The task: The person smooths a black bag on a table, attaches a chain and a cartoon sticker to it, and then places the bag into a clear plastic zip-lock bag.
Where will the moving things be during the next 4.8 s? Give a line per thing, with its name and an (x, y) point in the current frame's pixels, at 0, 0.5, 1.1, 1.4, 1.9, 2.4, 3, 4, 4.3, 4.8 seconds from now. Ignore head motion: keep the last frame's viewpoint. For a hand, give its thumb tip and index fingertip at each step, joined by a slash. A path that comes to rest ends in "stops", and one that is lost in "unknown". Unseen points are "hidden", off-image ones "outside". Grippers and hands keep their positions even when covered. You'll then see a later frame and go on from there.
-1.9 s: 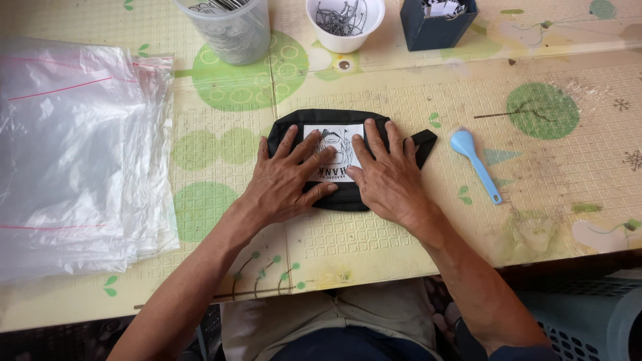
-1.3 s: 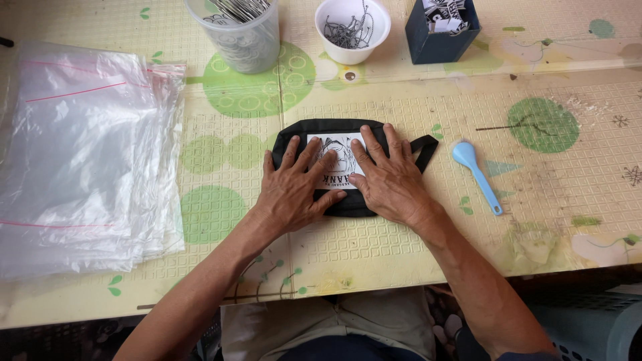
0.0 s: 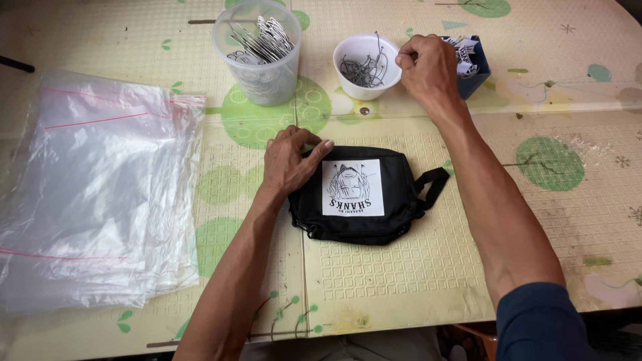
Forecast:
thin metal ball chain: hidden (380, 55) (400, 15) (365, 123) (354, 154) (346, 155) (345, 151) (346, 155) (346, 157) (349, 163)
left hand: (330, 143)/(320, 146) (329, 142)/(319, 144) (325, 137)/(317, 133) (333, 136)/(330, 130) (351, 164)/(336, 154) (339, 146)/(324, 144) (342, 146)/(326, 146) (345, 150)/(329, 149) (344, 154)/(331, 154) (352, 164)/(342, 154)
right hand: (401, 59)/(400, 57) (370, 37)/(381, 39) outside (383, 87)/(379, 95) (367, 141)/(362, 144) (351, 161)/(352, 153) (351, 150)/(347, 154) (348, 153)/(343, 156) (344, 159)/(344, 159) (349, 164)/(350, 167)

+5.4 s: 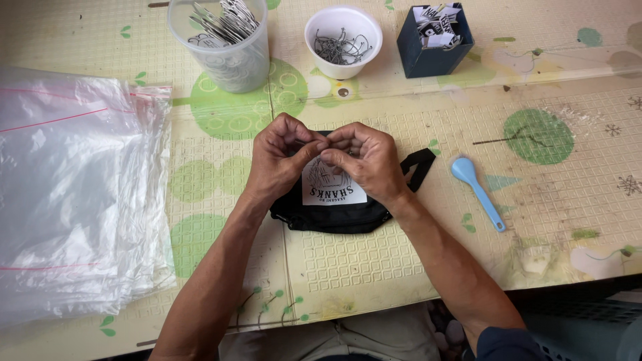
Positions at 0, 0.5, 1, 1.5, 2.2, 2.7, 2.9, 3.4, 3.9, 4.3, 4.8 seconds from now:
thin metal ball chain: (325, 146) (366, 163) (393, 219) (392, 221) (397, 218) (390, 218) (388, 214) (383, 210) stops
left hand: (329, 146)/(313, 140) (357, 178)/(353, 166) (377, 223)/(377, 212) (378, 220)/(381, 217) (385, 223)/(385, 224) (383, 214)/(380, 211) (384, 213)/(380, 209) (383, 203)/(376, 205) (382, 206)/(378, 197) (378, 203)/(381, 198) (378, 203)/(384, 199)
right hand: (321, 156)/(326, 141) (369, 160)/(368, 161) (399, 221)/(398, 225) (400, 223)/(399, 228) (398, 217)/(397, 222) (394, 217)/(394, 215) (393, 213)/(391, 211) (384, 210)/(384, 213) (386, 206)/(385, 210) (382, 207)/(382, 207) (381, 208)/(380, 209)

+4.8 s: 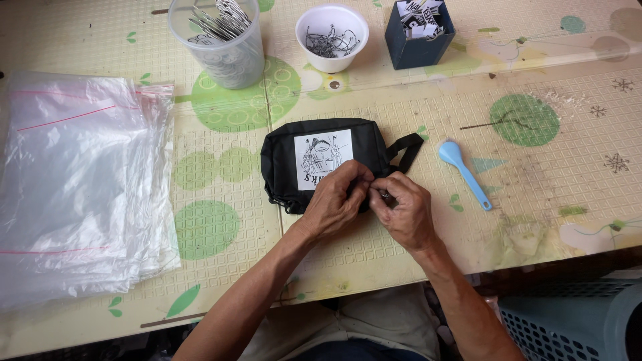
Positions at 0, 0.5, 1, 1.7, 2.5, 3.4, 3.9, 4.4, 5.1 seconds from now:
skull-and-crossbones cartoon sticker tag: hidden hidden hidden hidden (308, 132) (342, 166) (360, 179) stops
left hand: (365, 183)/(371, 179) (366, 182)/(364, 173) (214, 8)/(214, 26) (209, 26)/(215, 50) (298, 136)/(298, 136) (334, 173)/(326, 143) (360, 192)/(366, 182) (354, 192)/(362, 181) (360, 181)/(368, 174)

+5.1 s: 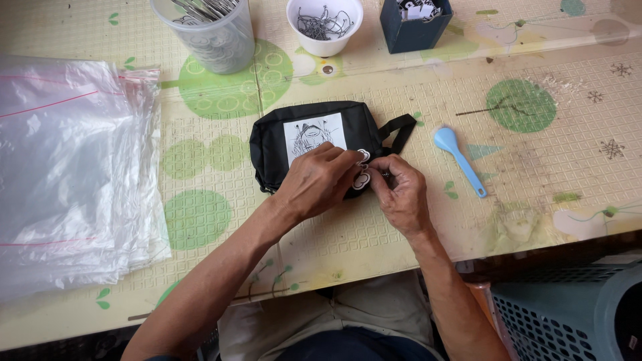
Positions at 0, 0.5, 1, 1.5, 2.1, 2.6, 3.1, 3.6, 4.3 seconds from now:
thin metal ball chain: (366, 168) (368, 167) (383, 169) (374, 174) stops
skull-and-crossbones cartoon sticker tag: (354, 168) (359, 169) (366, 165) (359, 173) (361, 163) stops
left hand: (353, 167)/(361, 161) (359, 164)/(379, 143) (374, 181)/(384, 169) (374, 204)/(356, 167) (369, 189)/(371, 170) (365, 178)/(373, 170) (369, 176)/(369, 170) stops
right hand: (368, 169)/(366, 169) (366, 169)/(366, 169) (377, 172)/(375, 174) (374, 173)/(374, 173) (373, 172)/(373, 174) (385, 175)/(374, 174) (378, 182)/(373, 173) stops

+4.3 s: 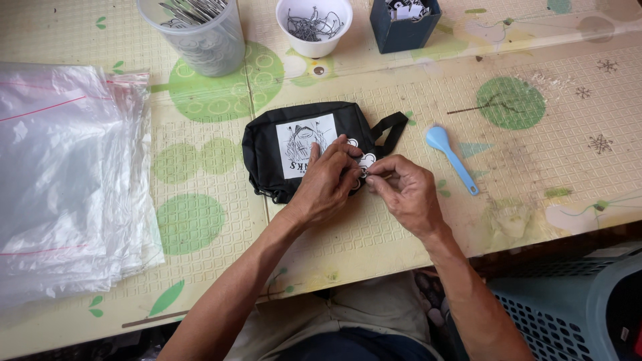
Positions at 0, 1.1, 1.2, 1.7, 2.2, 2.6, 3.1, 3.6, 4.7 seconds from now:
right hand: (369, 179)/(370, 174) (374, 171)/(375, 174) (375, 171)/(375, 175) (372, 171)/(371, 174) (375, 172)/(376, 170) (370, 173)/(376, 174) (368, 172)/(377, 172) (365, 180)/(372, 175) (362, 170)/(356, 168)

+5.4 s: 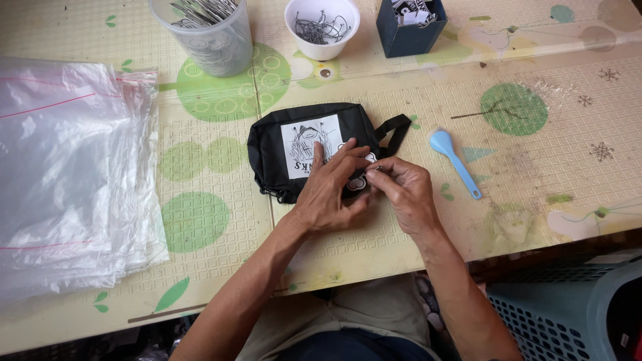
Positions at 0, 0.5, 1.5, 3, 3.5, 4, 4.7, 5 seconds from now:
left hand: (370, 195)/(372, 166) (366, 193)/(363, 167) (366, 187)/(365, 169) (364, 175)/(366, 173) (365, 176)/(366, 173) (363, 174)/(362, 171) (370, 161)/(364, 168) (372, 170)/(367, 177)
right hand: (365, 173)/(365, 169) (376, 182)/(379, 168) (377, 174)/(375, 172) (382, 175)/(383, 177) (385, 178)/(379, 173) (370, 182)/(375, 176) (376, 182)/(376, 177) (375, 182)/(377, 177)

